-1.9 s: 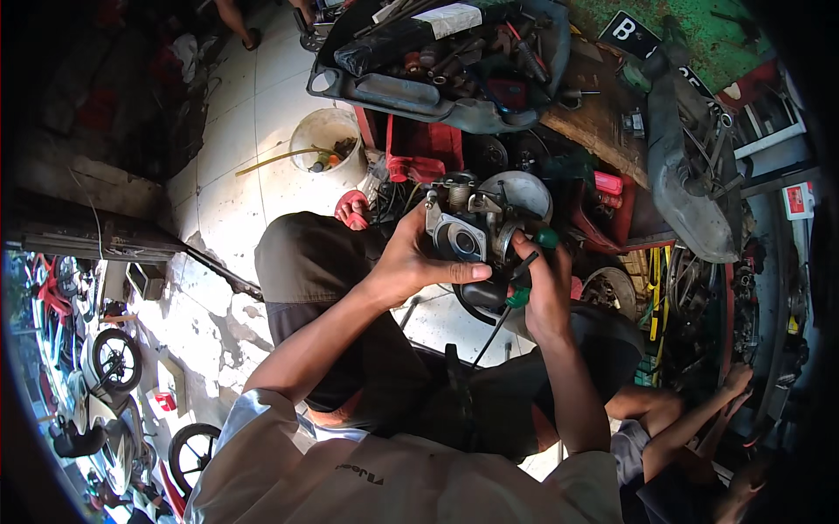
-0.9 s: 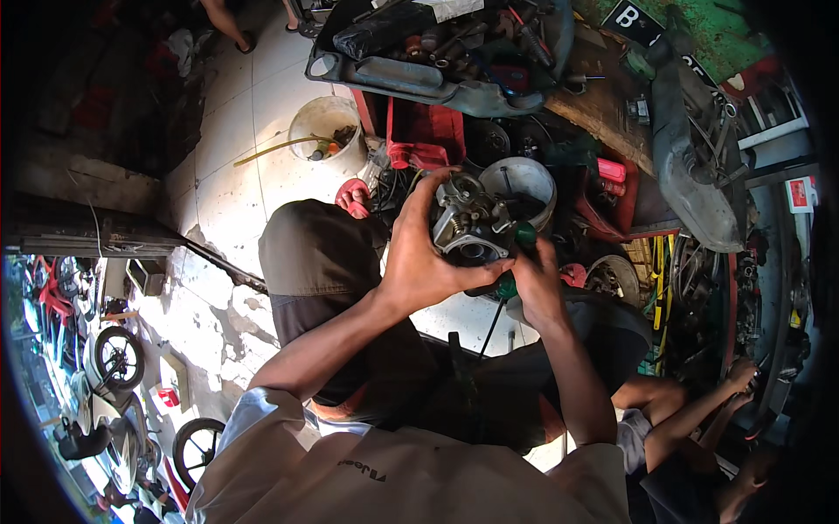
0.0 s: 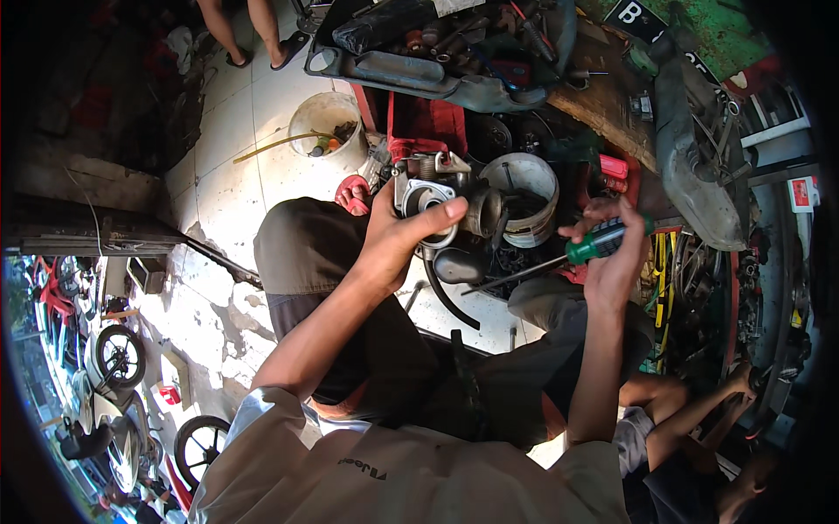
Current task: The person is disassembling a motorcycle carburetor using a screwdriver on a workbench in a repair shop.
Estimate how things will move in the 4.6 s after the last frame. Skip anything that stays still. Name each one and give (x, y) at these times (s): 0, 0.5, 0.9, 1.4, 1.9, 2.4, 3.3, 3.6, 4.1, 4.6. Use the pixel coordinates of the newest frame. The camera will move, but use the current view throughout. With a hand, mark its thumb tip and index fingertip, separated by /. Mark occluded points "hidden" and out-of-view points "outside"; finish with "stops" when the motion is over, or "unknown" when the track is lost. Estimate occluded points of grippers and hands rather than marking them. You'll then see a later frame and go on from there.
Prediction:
metal carburetor with orange float and black hose: (450, 214) (425, 174) (454, 214) (452, 198) (465, 200) (463, 197) (351, 134) (340, 130) (354, 147) (474, 229)
long green-handled screwdriver: (570, 255) (601, 260) (530, 289) (541, 260) (537, 303) (587, 264) (589, 200) (552, 249) (553, 217) (617, 290)
left hand: (456, 202)/(446, 172) (391, 144)/(430, 144) (439, 186)/(451, 185) (391, 163)/(491, 176) (430, 203)/(500, 215) (408, 176)/(502, 192) (285, 145)/(383, 109) (273, 148)/(370, 106) (302, 153)/(403, 130) (410, 188)/(511, 225)
right hand: (625, 202)/(599, 209) (664, 209)/(637, 225) (512, 244)/(514, 222) (509, 253)/(513, 214) (501, 271)/(524, 229) (561, 244)/(569, 229) (655, 240)/(622, 213) (638, 244)/(598, 223) (576, 292)/(533, 246) (535, 286)/(560, 244)

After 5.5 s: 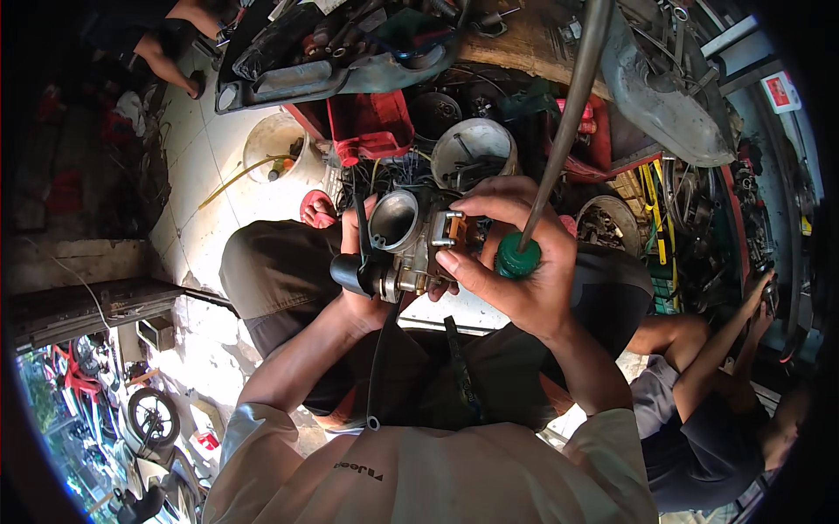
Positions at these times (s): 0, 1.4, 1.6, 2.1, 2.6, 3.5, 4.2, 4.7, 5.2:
metal carburetor with orange float and black hose: (423, 237) (435, 203) (569, 257) (554, 279) (542, 285) (544, 290) (545, 290) (556, 289) (557, 287)
long green-handled screwdriver: (527, 236) (567, 223) (695, 310) (621, 320) (612, 319) (591, 317) (582, 321) (564, 353) (579, 365)
left hand: (352, 200)/(441, 219) (442, 288)/(400, 132) (531, 324)/(565, 155) (550, 307)/(582, 262) (530, 313)/(570, 272) (530, 317)/(567, 276) (531, 328)/(570, 288) (552, 312)/(576, 270) (557, 303)/(578, 264)
right hand: (455, 256)/(468, 208) (510, 233)/(516, 216) (626, 294)/(642, 285) (573, 308)/(586, 300) (563, 314)/(573, 305) (578, 320)/(581, 309) (575, 327)/(578, 317) (573, 382)/(582, 353) (580, 398)/(579, 390)

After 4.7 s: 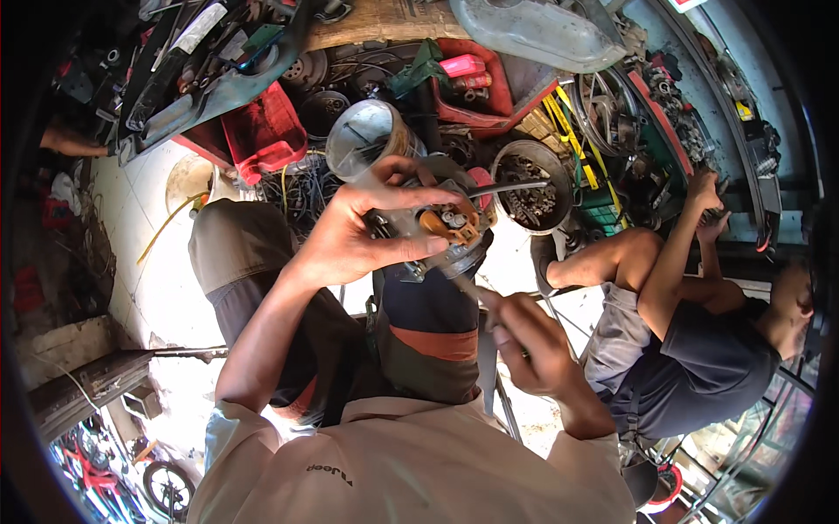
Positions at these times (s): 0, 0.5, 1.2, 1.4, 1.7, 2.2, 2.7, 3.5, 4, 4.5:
metal carburetor with orange float and black hose: (435, 228) (433, 225) (432, 226) (430, 225) (436, 246) (438, 249) (431, 260) stops
long green-handled screwdriver: (475, 295) (515, 307) (508, 315) (507, 320) (518, 302) (515, 283) (510, 253) (529, 271) stops
left hand: (440, 253)/(451, 202) (440, 242)/(449, 194) (438, 242)/(449, 196) (437, 244)/(450, 195) (439, 280)/(460, 217) (439, 282)/(461, 225) (432, 291)/(466, 244) (440, 302)/(471, 243) unknown
right hand: (500, 325)/(492, 288) (528, 342)/(523, 333) (526, 340)/(523, 333) (519, 342)/(520, 333) (470, 306)/(488, 281) (461, 281)/(486, 248) (473, 281)/(474, 258) (473, 283)/(484, 270) stops

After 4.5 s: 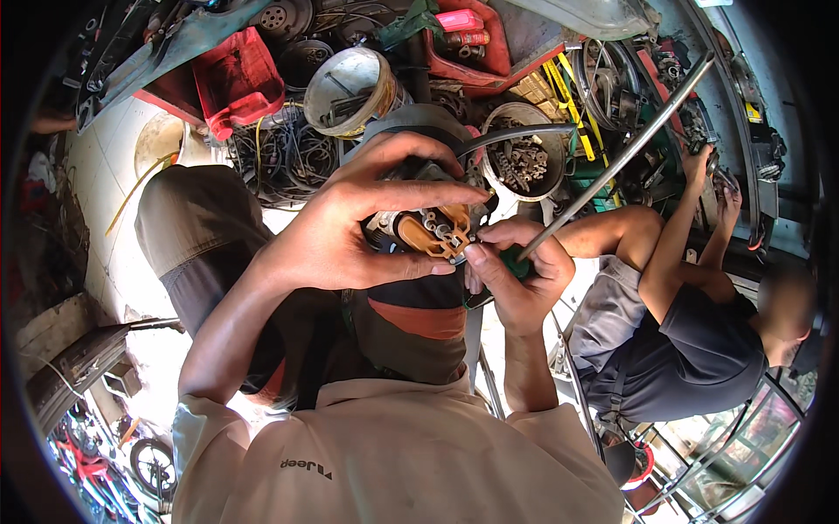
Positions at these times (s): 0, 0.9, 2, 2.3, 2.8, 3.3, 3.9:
metal carburetor with orange float and black hose: (426, 227) (427, 224) (414, 220) (400, 220) (402, 219) (406, 216) (401, 226)
long green-handled screwdriver: (536, 242) (536, 259) (539, 256) (513, 261) (509, 258) (510, 256) (510, 266)
right hand: (471, 251)/(483, 232) (464, 252)/(478, 238) (471, 252)/(486, 223) (442, 258)/(449, 237) (446, 253)/(451, 236) (448, 251)/(454, 235) (447, 256)/(453, 243)

